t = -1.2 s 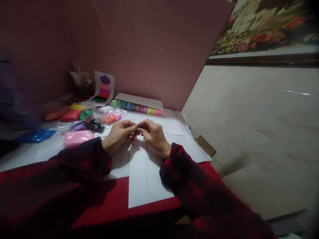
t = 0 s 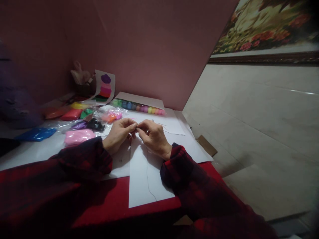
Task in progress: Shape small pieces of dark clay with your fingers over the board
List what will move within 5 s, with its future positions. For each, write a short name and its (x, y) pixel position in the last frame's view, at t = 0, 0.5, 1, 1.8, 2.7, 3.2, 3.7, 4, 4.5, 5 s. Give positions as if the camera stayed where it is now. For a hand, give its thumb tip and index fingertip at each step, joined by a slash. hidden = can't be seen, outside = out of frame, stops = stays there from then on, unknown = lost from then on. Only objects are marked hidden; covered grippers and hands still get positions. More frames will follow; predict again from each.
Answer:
right hand: (138, 128)/(137, 131) (138, 129)/(137, 131) (139, 127)/(138, 130) (140, 127)/(138, 130) (144, 125)/(138, 123) (145, 125)/(140, 121) (138, 130)/(136, 127) (140, 128)/(140, 129) (139, 127)/(139, 129) (142, 126)/(139, 127)

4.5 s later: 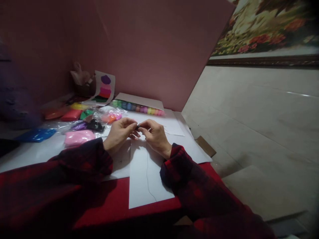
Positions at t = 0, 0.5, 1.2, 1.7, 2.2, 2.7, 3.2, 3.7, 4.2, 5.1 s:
left hand: (144, 124)/(136, 124) (143, 126)/(138, 126) (145, 126)/(138, 128) (144, 127)/(137, 125) (146, 128)/(139, 129) (144, 126)/(140, 126) (143, 127)/(138, 126) (144, 127)/(142, 125) (144, 127)/(138, 126) (144, 126)/(138, 125)

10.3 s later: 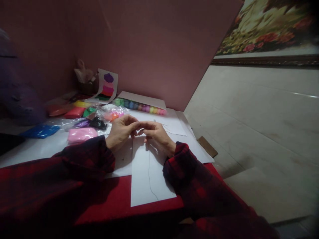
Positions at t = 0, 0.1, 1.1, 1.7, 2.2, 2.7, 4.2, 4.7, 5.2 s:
left hand: (145, 123)/(138, 124) (145, 123)/(138, 124) (141, 121)/(140, 124) (141, 121)/(139, 122) (139, 120)/(140, 118) (143, 124)/(142, 121) (144, 121)/(138, 123) (144, 118)/(138, 124) (145, 119)/(141, 122)
right hand: (143, 133)/(136, 126) (142, 132)/(136, 125) (157, 109)/(138, 124) (164, 109)/(140, 119) (166, 107)/(141, 117) (165, 109)/(141, 114) (150, 113)/(144, 123) (138, 126)/(140, 127) (140, 123)/(141, 128)

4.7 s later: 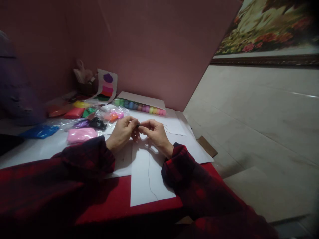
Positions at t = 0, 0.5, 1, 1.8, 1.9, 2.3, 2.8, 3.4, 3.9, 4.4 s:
left hand: (144, 119)/(138, 124) (145, 119)/(140, 122) (146, 123)/(141, 125) (145, 124)/(139, 124) (145, 124)/(139, 125) (145, 124)/(139, 125) (144, 125)/(139, 125) stops
right hand: (138, 126)/(139, 127) (140, 123)/(141, 128) (140, 123)/(142, 128) (138, 124)/(141, 130) (138, 124)/(140, 130) (138, 125)/(141, 131) (139, 126)/(139, 131) (138, 127)/(139, 132) stops

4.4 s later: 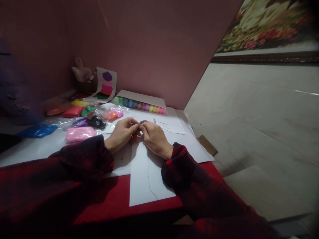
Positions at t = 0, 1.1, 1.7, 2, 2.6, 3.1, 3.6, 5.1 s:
left hand: (143, 126)/(139, 126) (142, 122)/(138, 125) (138, 121)/(136, 120) (144, 123)/(138, 123) (146, 121)/(138, 129) (146, 125)/(141, 126) (145, 125)/(141, 126) (137, 120)/(135, 121)
right hand: (139, 126)/(140, 133) (140, 124)/(141, 126) (142, 123)/(143, 124) (144, 122)/(145, 124) (136, 126)/(140, 126) (141, 125)/(141, 125) (139, 123)/(142, 124) (144, 122)/(147, 122)

